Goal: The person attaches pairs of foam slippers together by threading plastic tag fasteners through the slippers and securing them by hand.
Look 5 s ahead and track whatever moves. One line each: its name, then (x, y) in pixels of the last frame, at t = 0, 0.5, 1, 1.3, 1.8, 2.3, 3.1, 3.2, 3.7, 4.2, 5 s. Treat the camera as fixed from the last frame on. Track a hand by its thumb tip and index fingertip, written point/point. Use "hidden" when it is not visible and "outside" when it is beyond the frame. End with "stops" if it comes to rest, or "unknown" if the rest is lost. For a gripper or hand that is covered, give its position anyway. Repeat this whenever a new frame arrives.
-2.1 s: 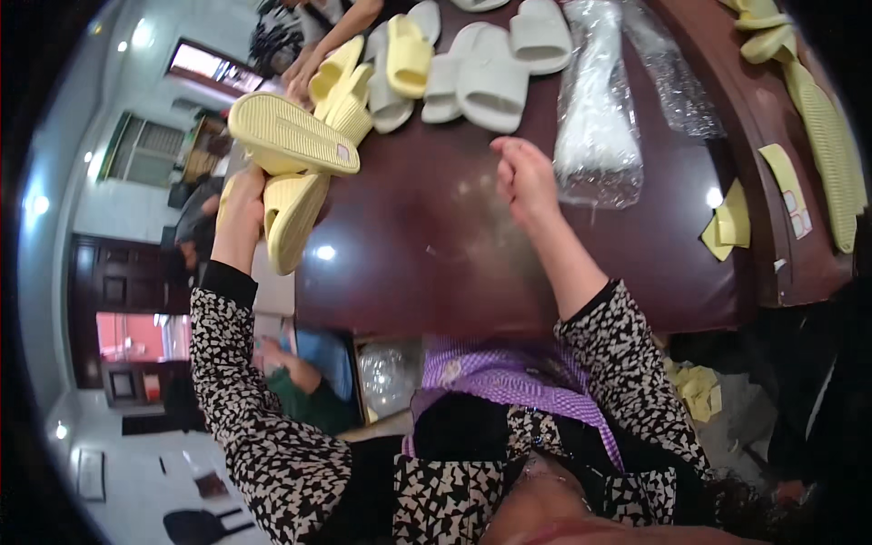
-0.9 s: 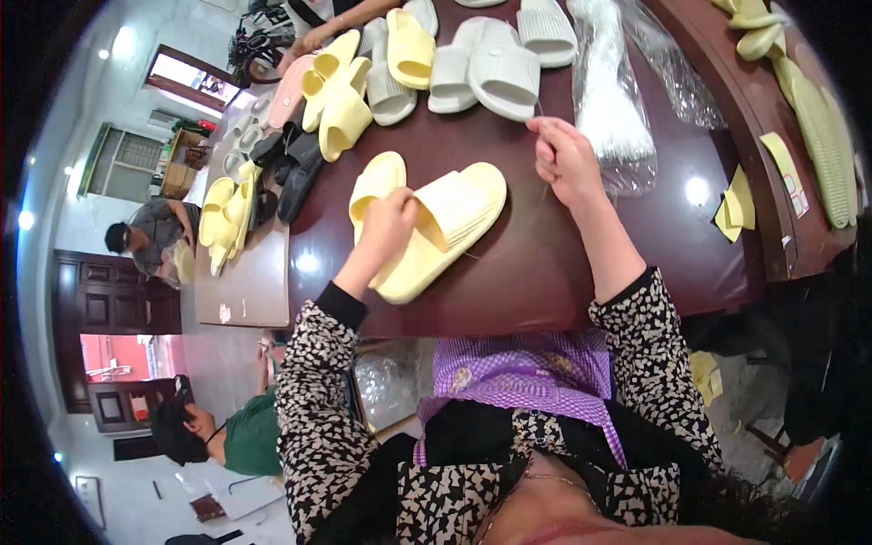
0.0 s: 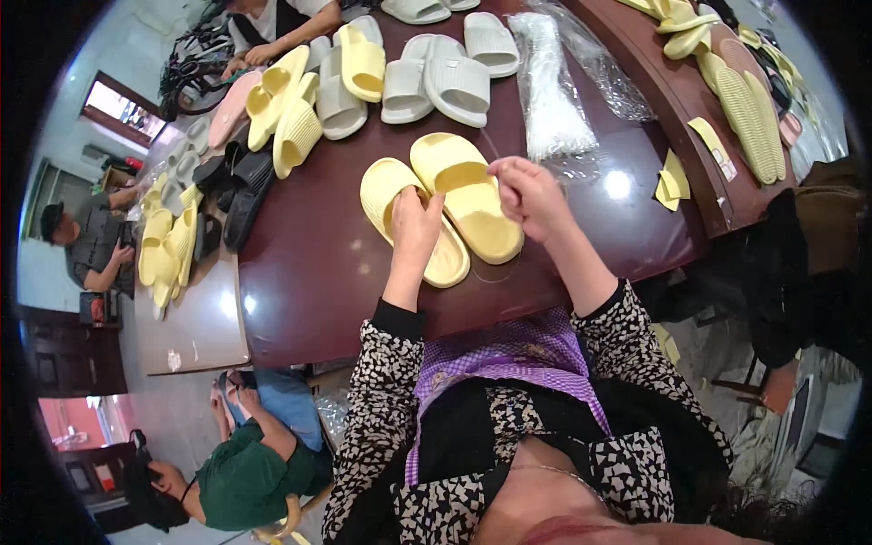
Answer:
thin plastic tag fastener: (490, 161) (496, 190) (528, 191) (532, 268) (493, 250) (459, 204) hidden hidden hidden hidden (376, 151)
left hand: (440, 195)/(423, 197) (497, 238)/(502, 232) (491, 273)/(492, 265) (497, 290)/(500, 283) (471, 278)/(470, 276) (443, 216)/(440, 217) (439, 212)/(437, 210) (438, 213)/(436, 211) (443, 208)/(441, 200) (435, 216)/(432, 207) (405, 206)/(398, 189)
right hand: (506, 166)/(495, 172) (501, 180)/(486, 188) (542, 170)/(526, 178) (552, 221)/(545, 232) (510, 188)/(516, 193) (484, 181)/(493, 183) (461, 134)/(472, 137) (456, 131)/(468, 134) (404, 142)/(408, 139) (374, 189)/(373, 190) (387, 149)/(386, 149)

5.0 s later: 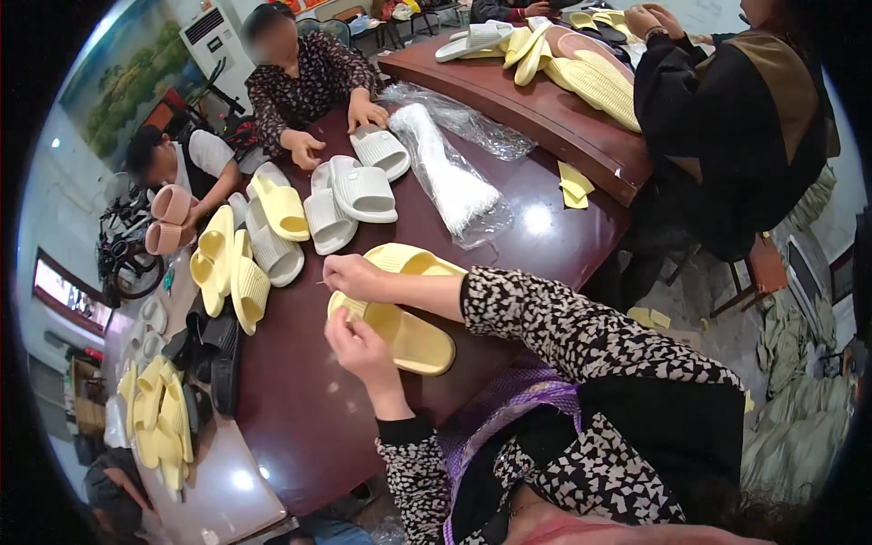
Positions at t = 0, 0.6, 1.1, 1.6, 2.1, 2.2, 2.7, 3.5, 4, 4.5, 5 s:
yellow foam slipper: (395, 335) (395, 335) (395, 335) (395, 335) (395, 335) (395, 335) (395, 335) (395, 335) (395, 335) (431, 324) (565, 72)
yellow foam slipper: (411, 263) (411, 263) (411, 263) (411, 263) (411, 263) (411, 263) (411, 263) (411, 263) (402, 289) (430, 256) (602, 47)
thin plastic tag fastener: (322, 283) (341, 285) (345, 298) (345, 298) (346, 299) (346, 299) (350, 304) (351, 306) (342, 297) (345, 298) hidden
left hand: (366, 319)/(354, 307) (345, 300)/(347, 297) (342, 302)/(344, 300) (343, 303)/(343, 302) (344, 302)/(344, 301) (343, 303)/(344, 301) (345, 308)/(345, 306) (349, 312)/(349, 309) (328, 310)/(330, 307) (314, 320)/(313, 315) (326, 318)/(323, 313)
right hand: (329, 280)/(328, 280) (351, 278)/(350, 279) (354, 296)/(353, 295) (353, 295)/(353, 294) (355, 295)/(355, 293) (356, 295)/(355, 294) (354, 298)/(346, 287) (353, 299)/(346, 289) (413, 299)/(416, 286) (424, 281)/(434, 276) (539, 32)/(542, 28)

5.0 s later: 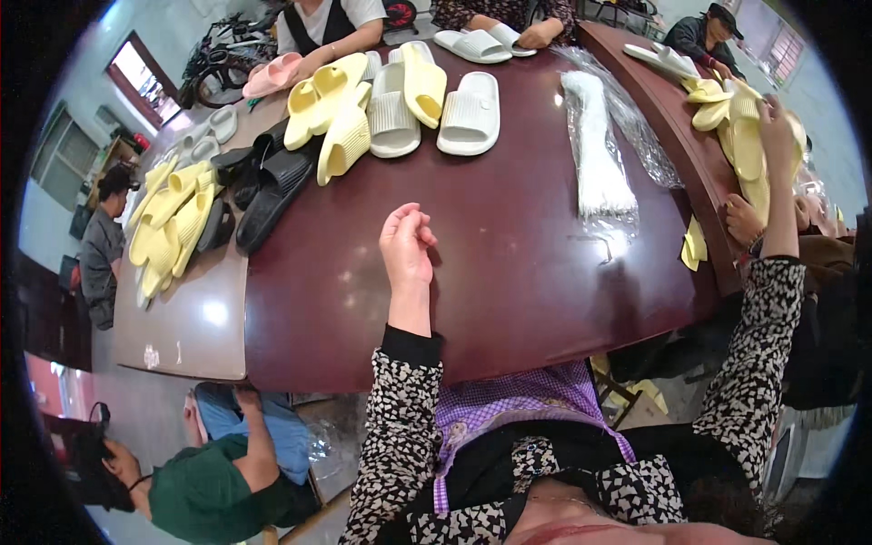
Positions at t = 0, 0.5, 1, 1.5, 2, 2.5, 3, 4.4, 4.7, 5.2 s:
yellow foam slipper: (786, 153) (786, 175) (786, 175) (786, 175) (786, 175) (786, 175) (786, 175) hidden hidden hidden
yellow foam slipper: (424, 84) (424, 84) (422, 80) (414, 136) (378, 167) (407, 205) (454, 262) (459, 275) stops
yellow foam slipper: (345, 138) (345, 138) (345, 138) (345, 138) (339, 148) (408, 116) (540, 245) (541, 261) stops
left hand: (414, 212)/(414, 206) (424, 214)/(425, 209) (439, 214)/(440, 209) (422, 213)/(424, 209) (415, 209)/(412, 204) (398, 234)/(384, 217) (425, 224)/(428, 210) (494, 311)/(496, 299) (510, 319)/(509, 305) (517, 315)/(513, 306)
right hand: (753, 100)/(756, 99) (503, 137)/(501, 128) (432, 67)/(434, 53) (393, 107)/(394, 102) (364, 136)/(367, 133) (438, 149)/(440, 151) (553, 224)/(552, 233) (582, 214)/(592, 219) (592, 207)/(599, 213) (606, 205)/(612, 209)

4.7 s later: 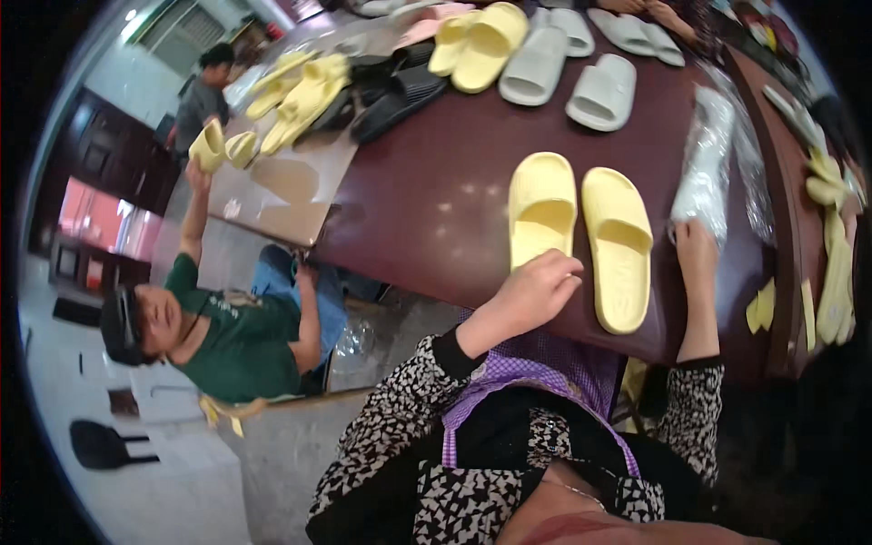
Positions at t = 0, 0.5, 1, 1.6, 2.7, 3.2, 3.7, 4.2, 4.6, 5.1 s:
thin plastic tag fastener: hidden hidden hidden hidden (670, 297) (672, 259) (608, 225) (522, 263) (555, 270) (626, 261)
left hand: (571, 278)/(575, 265) (578, 278)/(578, 269) (580, 289)/(581, 282) (583, 304)/(585, 293) (654, 301)/(667, 294) (650, 289)/(657, 283) (509, 211)/(516, 209) (432, 219)/(437, 210) (526, 235)/(529, 221) (580, 292)/(586, 290)
right hand: (680, 220)/(685, 229) (693, 225)/(698, 233) (704, 217)/(710, 220) (706, 245)/(709, 250) (667, 332)/(666, 338) (679, 315)/(673, 317) (689, 226)/(691, 199) (667, 225)/(665, 202) (568, 279)/(560, 277) (655, 239)/(649, 233)

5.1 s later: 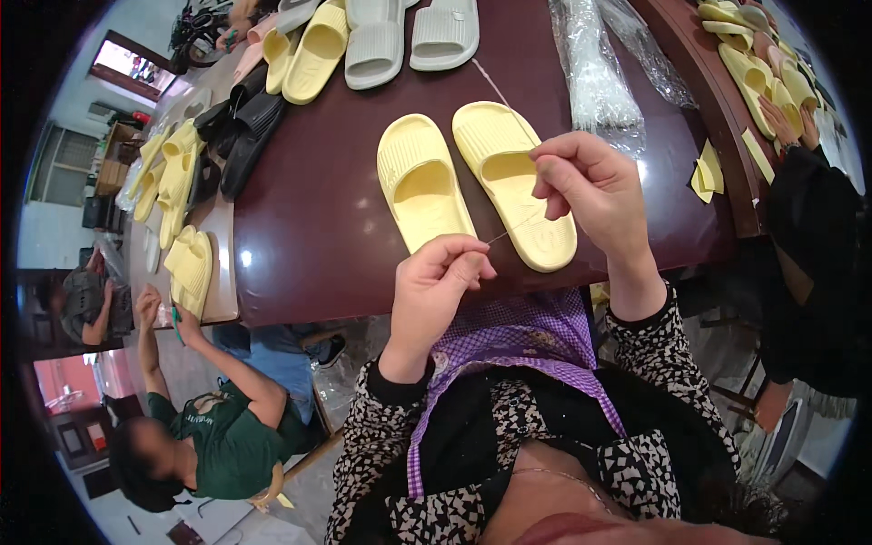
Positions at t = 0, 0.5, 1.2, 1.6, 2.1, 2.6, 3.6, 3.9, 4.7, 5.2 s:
thin plastic tag fastener: (518, 204) (564, 232) (508, 259) (509, 256) (484, 198) (492, 197) (471, 188) (466, 183) (373, 126) (380, 132)
left hand: (480, 261)/(487, 254) (483, 274)/(493, 253) (483, 286)/(486, 275) (481, 269)/(482, 259) (465, 211)/(464, 207) (480, 216)/(477, 215) (441, 195)/(440, 192) (447, 186)/(447, 182) (387, 138)/(395, 131) (374, 136)/(381, 132)
right hand: (542, 165)/(531, 162) (597, 185)/(591, 180) (551, 182)/(555, 185) (533, 173)/(540, 175) (541, 165)/(539, 156) (506, 99)/(516, 100) (477, 78)/(480, 80) (420, 99)/(422, 99) (385, 129)/(383, 127) (392, 132)/(389, 130)

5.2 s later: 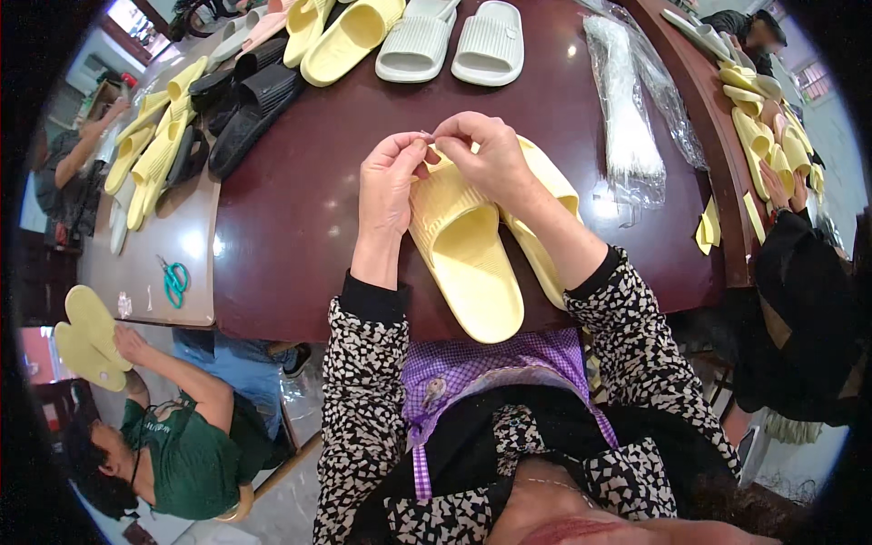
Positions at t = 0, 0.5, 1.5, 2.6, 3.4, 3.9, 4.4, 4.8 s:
left hand: (422, 140)/(430, 136) (422, 145)/(434, 146) (419, 151)/(432, 155) (420, 147)/(432, 147) stops

